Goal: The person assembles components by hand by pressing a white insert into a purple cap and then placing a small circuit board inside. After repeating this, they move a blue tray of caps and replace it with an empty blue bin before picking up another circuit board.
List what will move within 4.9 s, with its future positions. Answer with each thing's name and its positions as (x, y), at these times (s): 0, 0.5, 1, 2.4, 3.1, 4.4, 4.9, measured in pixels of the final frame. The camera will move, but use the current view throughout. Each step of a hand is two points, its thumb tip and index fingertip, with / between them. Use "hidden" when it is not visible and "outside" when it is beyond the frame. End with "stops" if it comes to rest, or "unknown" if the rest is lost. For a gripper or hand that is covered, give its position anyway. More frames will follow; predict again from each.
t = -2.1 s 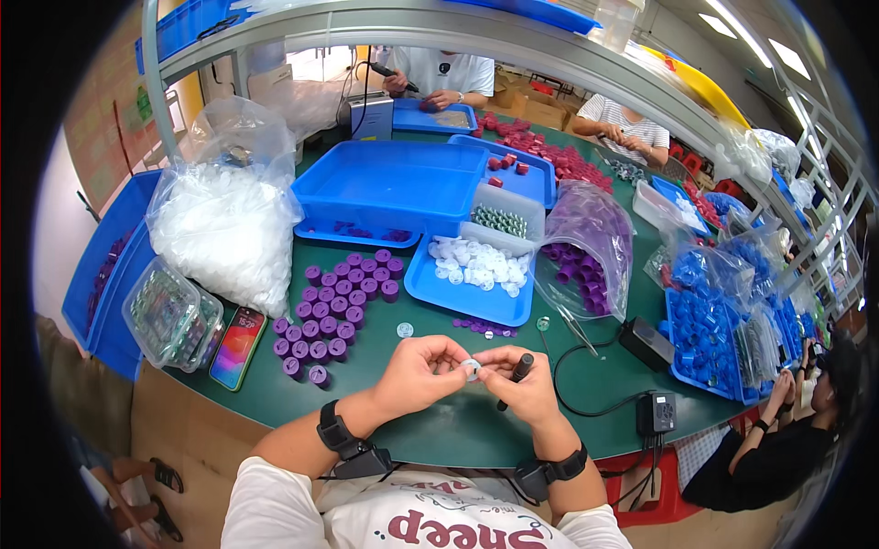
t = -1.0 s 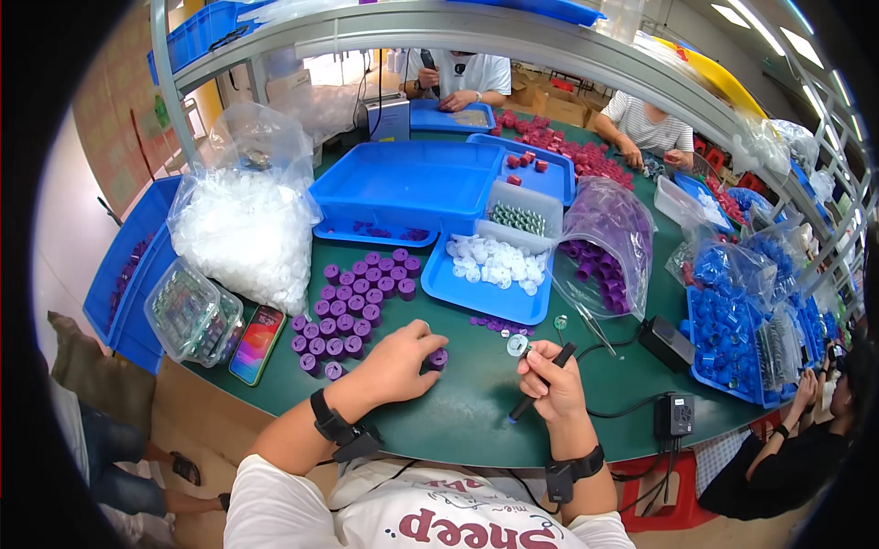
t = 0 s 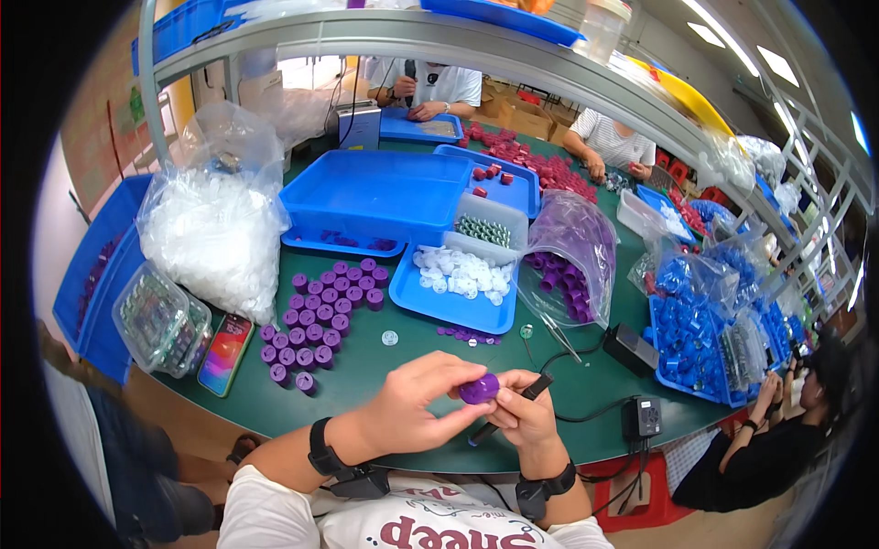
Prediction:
black pen-shaped pressing tool: (511, 409) (547, 397) (556, 404) (553, 364) (467, 382) (541, 355) (539, 359)
purple cap: (479, 390) (531, 414) (533, 427) (458, 394) (447, 397) (365, 287) (360, 235)
left hand: (480, 404)/(483, 370) (534, 429)/(534, 393) (535, 439)/(546, 405) (456, 407)/(462, 385) (463, 408)/(462, 392) (348, 270)/(367, 277) (372, 202)/(364, 197)
right hand: (503, 392)/(493, 386) (536, 412)/(531, 397) (544, 418)/(534, 418) (587, 330)/(551, 375) (477, 352)/(476, 389) (588, 324)/(564, 355) (588, 328)/(561, 359)

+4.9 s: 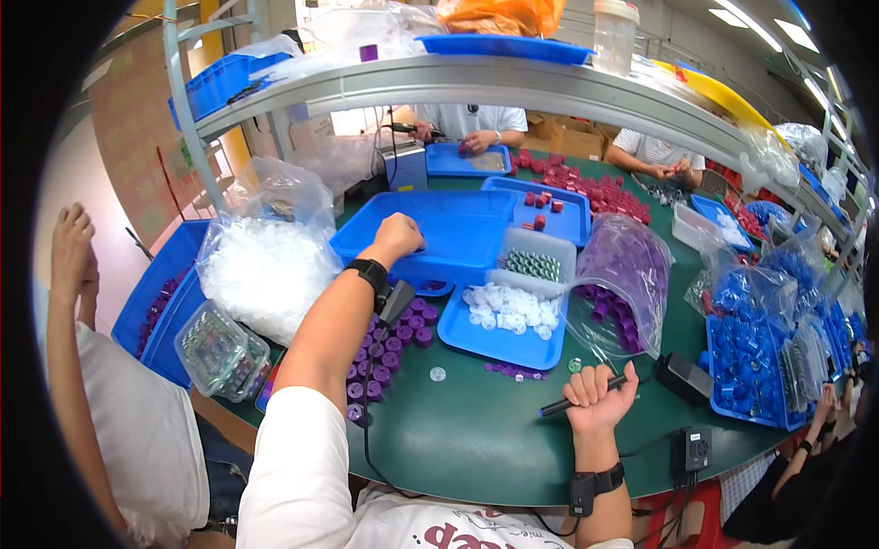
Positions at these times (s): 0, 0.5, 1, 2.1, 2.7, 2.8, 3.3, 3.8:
black pen-shaped pressing tool: (584, 395) (590, 393) (598, 362) (541, 404) (540, 404) (541, 405) (529, 408) (521, 423)
purple cap: (409, 279) (408, 246) stops
round white insert: (437, 373) hidden hidden (486, 387) (490, 379) (489, 382) (486, 389) (489, 391)
small round circuit board: (575, 365) (575, 365) (575, 365) (504, 391) (508, 383) (506, 385) (500, 392) (500, 394)
left hand: (423, 245)/(415, 240) (446, 376)/(444, 365) (459, 381)/(460, 375) (484, 371)/(492, 386) (489, 385)/(498, 378) (490, 389)/(497, 382) (491, 396)/(496, 387) (487, 397)/(500, 386)
right hand: (635, 362)/(606, 395) (615, 357)/(596, 375) (588, 363)/(591, 354) (513, 395)/(511, 389) (514, 389)/(513, 386) (515, 390)/(514, 386) (506, 397)/(510, 391) (510, 400)/(512, 394)

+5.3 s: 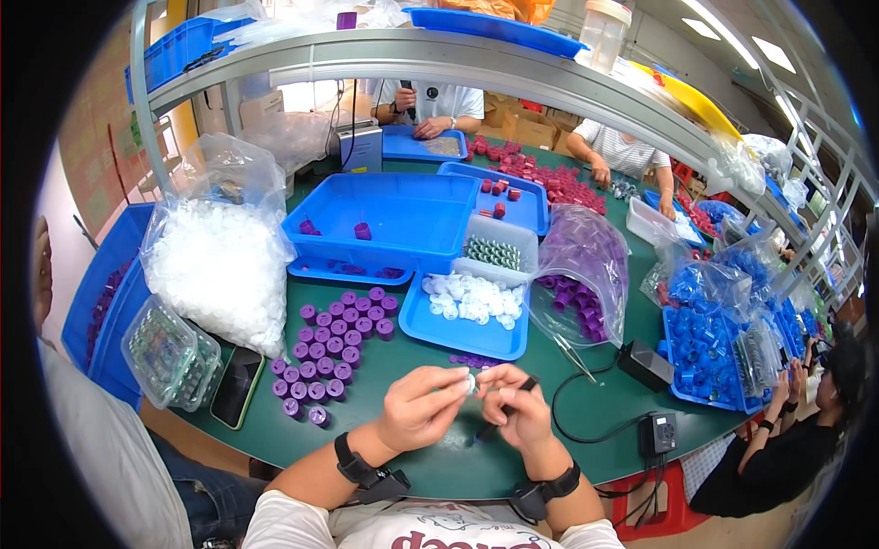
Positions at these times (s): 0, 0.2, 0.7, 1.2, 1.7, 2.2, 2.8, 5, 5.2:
black pen-shaped pressing tool: (504, 410) (501, 417) (504, 414) (509, 413) (511, 410) (505, 418) (526, 428) (556, 429) (559, 431)
round white insert: (468, 384) (482, 399) (474, 401) (477, 403) (483, 381) (469, 396) hidden hidden hidden
purple cap: (319, 416) (319, 416) (319, 416) (319, 416) (316, 415) (432, 402) (499, 416) (540, 441) (539, 447)
left hand: (457, 394)/(466, 384) (466, 409)/(478, 404) (468, 404)/(466, 399) (468, 410)/(468, 402) (332, 417)/(308, 412) (424, 413)/(425, 382) (500, 430)/(509, 401) (537, 450)/(543, 428) (537, 456)/(543, 433)
right hand: (501, 392)/(486, 374) (495, 399)/(487, 397) (492, 403)/(488, 398) (489, 404)/(486, 401) (499, 391)/(497, 383) (491, 399)/(485, 393) (521, 410)/(511, 408) (553, 423)/(529, 425) (560, 427)/(539, 430)

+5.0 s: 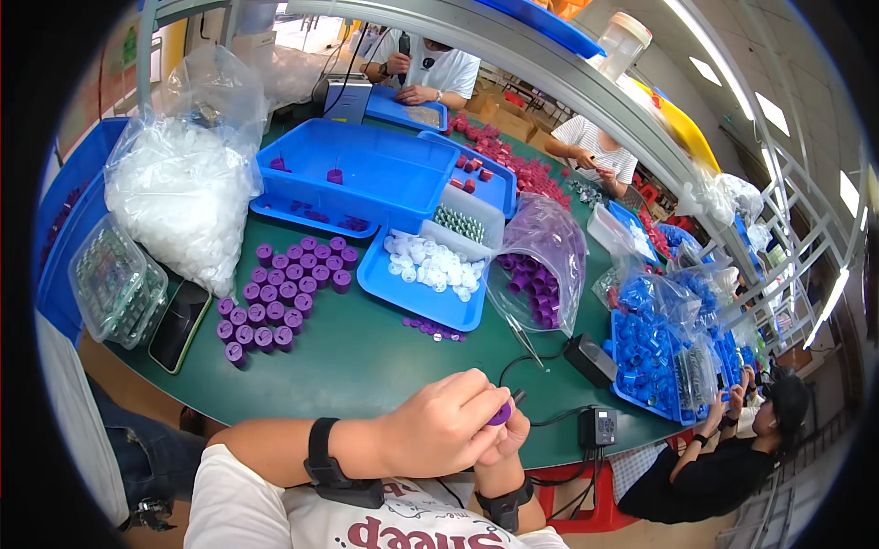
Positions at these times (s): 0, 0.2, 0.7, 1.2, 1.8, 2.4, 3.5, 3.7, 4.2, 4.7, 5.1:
black pen-shaped pressing tool: (511, 404) (514, 405) (463, 392) (454, 371) (413, 372) (428, 369) (506, 348) (505, 345) (511, 355) (508, 346) (520, 351)
purple cap: (335, 176) (335, 176) (335, 176) (335, 176) (335, 176) (335, 176) hidden hidden (300, 162) hidden hidden
purple cap: (499, 412) (497, 417) (437, 380) (418, 382) (415, 380) (411, 378) hidden hidden (298, 164) hidden hidden
left hand: (497, 420)/(506, 396) (497, 425)/(506, 402) (436, 391)/(444, 368) (415, 397)/(418, 375) (417, 392)/(413, 380) (423, 392)/(416, 375) (340, 174)/(337, 167) (340, 182)/(338, 175) (298, 178)/(285, 159) (365, 219)/(372, 172) (491, 219)/(475, 182)
right hand: (508, 397)/(484, 396) (514, 402)/(495, 402) (440, 383)/(436, 375) (489, 346)/(459, 384) (418, 382)/(433, 393) (448, 354)/(446, 380) (552, 325)/(525, 348) (552, 322)/(524, 344) (559, 334)/(529, 354) (531, 318)/(525, 341) (528, 333)/(531, 345)

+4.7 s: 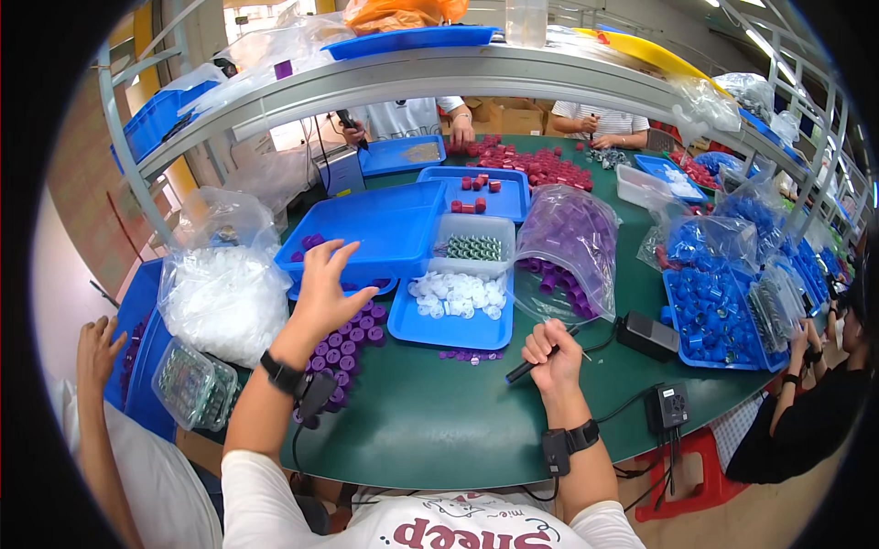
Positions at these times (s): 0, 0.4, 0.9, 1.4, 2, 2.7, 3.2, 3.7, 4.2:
left hand: (369, 287)/(357, 249) (501, 236)/(476, 207) (497, 267)/(480, 250) (512, 261)/(496, 249) (497, 257)/(476, 237) (498, 264)/(463, 244) (479, 266)/(470, 256) (477, 268)/(465, 260) (471, 269)/(463, 265)
right hand: (557, 323)/(558, 347) (550, 341)/(559, 351) (565, 345)/(563, 356) (577, 340)/(573, 351) (569, 336)/(565, 347) (567, 337)/(564, 349) unknown

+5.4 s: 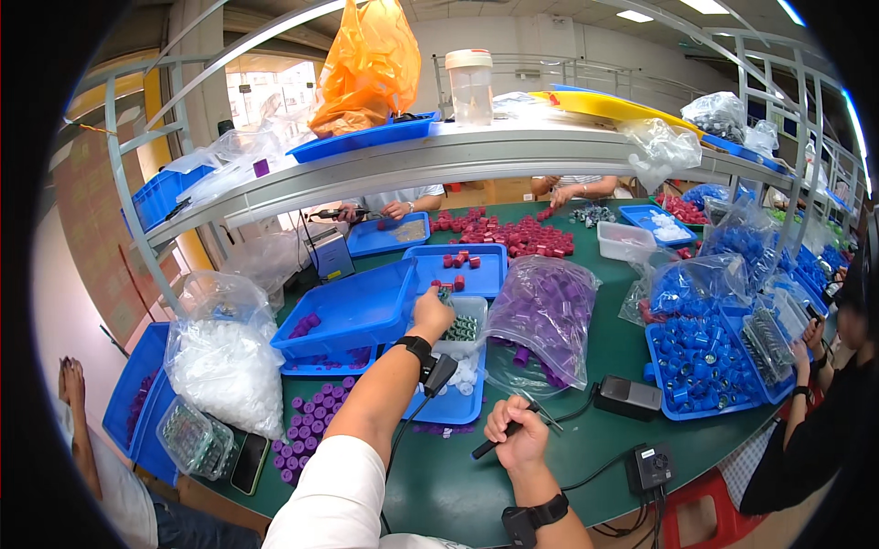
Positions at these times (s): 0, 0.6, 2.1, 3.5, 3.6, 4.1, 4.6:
black pen-shaped pressing tool: (505, 431) (510, 432) (475, 442) (486, 437) (482, 436) (473, 442) (472, 445)
green circuit board strip: (444, 294) (429, 315) (434, 441) (452, 440) (451, 441) (448, 444) (439, 447)
left hand: (447, 309)/(436, 289) (426, 341)/(431, 299) (433, 449)/(437, 438) (451, 448)/(450, 441) (453, 447)/(451, 440) (447, 449)/(444, 439) (442, 453)/(435, 429)
right hand: (514, 409)/(514, 420) (515, 409)/(512, 415) (451, 444)/(450, 432) (464, 443)/(474, 444) (464, 444)/(477, 446) (460, 447)/(476, 449) (449, 454)/(448, 439)

